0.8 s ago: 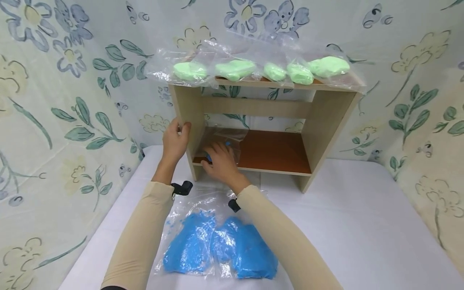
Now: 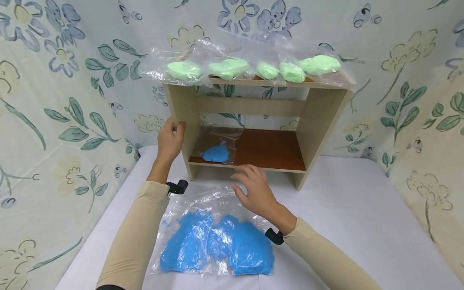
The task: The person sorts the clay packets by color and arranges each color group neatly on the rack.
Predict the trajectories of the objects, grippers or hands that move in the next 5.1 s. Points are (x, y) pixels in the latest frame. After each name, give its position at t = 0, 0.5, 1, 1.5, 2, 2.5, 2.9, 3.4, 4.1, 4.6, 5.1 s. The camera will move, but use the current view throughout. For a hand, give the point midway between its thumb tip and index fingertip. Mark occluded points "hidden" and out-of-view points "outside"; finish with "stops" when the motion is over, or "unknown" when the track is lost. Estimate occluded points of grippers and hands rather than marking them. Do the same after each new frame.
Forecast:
squarish blue clay packet: (252, 249) (252, 249) (252, 249) (251, 249) (253, 243) (260, 236) (260, 225) (260, 239) (261, 238) (270, 229) (274, 211)
right hand: (236, 183) (257, 211) (263, 226) (260, 237) (256, 228) (267, 213) (273, 203) (264, 224) (264, 222) (274, 213) (282, 196)

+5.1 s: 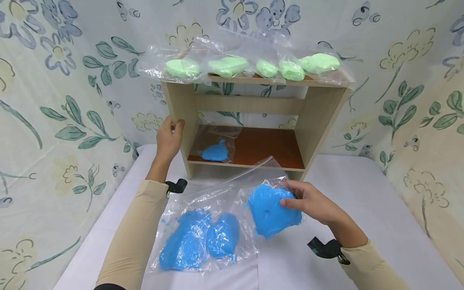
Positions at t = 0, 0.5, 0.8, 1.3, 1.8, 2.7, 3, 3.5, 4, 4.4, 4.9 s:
squarish blue clay packet: (273, 209) (271, 188) (267, 172) (262, 160) (245, 141) (241, 150) (244, 149) (240, 150) stops
right hand: (281, 195) (280, 175) (277, 160) (273, 148) (257, 130) (232, 146) (225, 152) (219, 157) (217, 157) (218, 157) (228, 175)

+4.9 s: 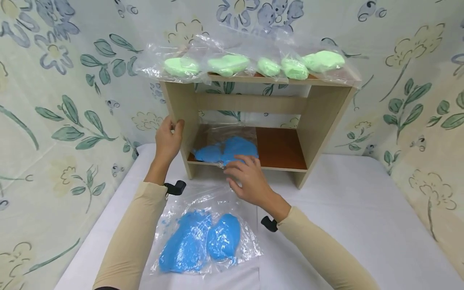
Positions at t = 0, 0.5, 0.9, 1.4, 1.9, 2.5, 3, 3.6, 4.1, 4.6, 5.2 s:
oval blue clay packet: (223, 236) (223, 236) (223, 236) (224, 238) (223, 237) (224, 239) (227, 238) (229, 234) (233, 229) (238, 225) (242, 217)
right hand: (228, 176) (240, 204) (244, 213) (237, 215) (239, 211) (233, 221) (231, 221) (231, 218) (236, 212) (240, 210) (249, 201)

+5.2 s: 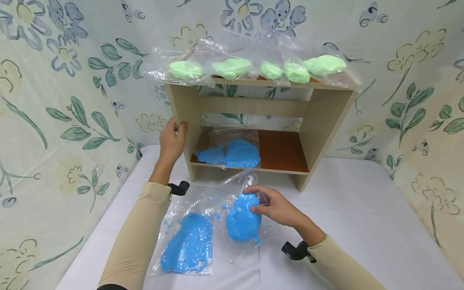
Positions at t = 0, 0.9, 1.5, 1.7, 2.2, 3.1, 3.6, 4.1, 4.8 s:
oval blue clay packet: (244, 217) (260, 198) (269, 181) (272, 170) (272, 160) (271, 153) stops
right hand: (251, 202) (271, 183) (281, 165) (284, 155) (283, 145) (283, 139) (290, 139) (265, 147) (263, 149)

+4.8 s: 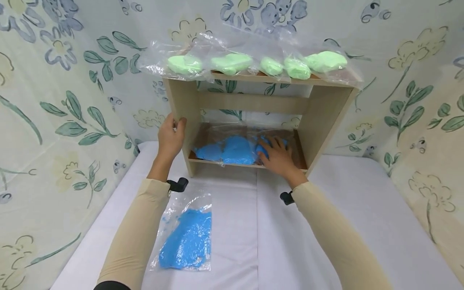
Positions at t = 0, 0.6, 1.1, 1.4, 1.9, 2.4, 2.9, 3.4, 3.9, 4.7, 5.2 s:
large blue clay packet: (188, 240) (188, 240) (188, 240) (188, 240) (188, 240) (187, 240) (201, 239) (222, 234) (229, 230) (233, 227) (234, 228)
right hand: (262, 146) (255, 145) (257, 143) (255, 150) (213, 206) (202, 229) (216, 226) (235, 221) (236, 209) stops

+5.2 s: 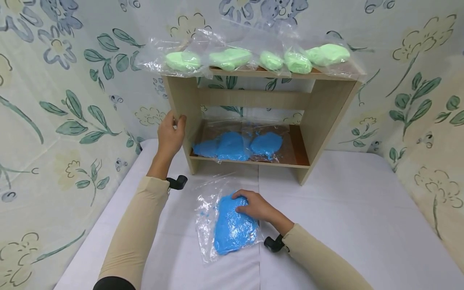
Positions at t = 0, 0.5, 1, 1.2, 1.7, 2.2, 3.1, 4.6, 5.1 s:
large blue clay packet: (235, 225) (239, 223) (252, 217) (261, 210) (272, 202) (284, 180) (287, 140) (289, 149) (287, 149)
right hand: (237, 205) (240, 203) (252, 199) (264, 195) (275, 187) (292, 166) (296, 121) (275, 135) (272, 136)

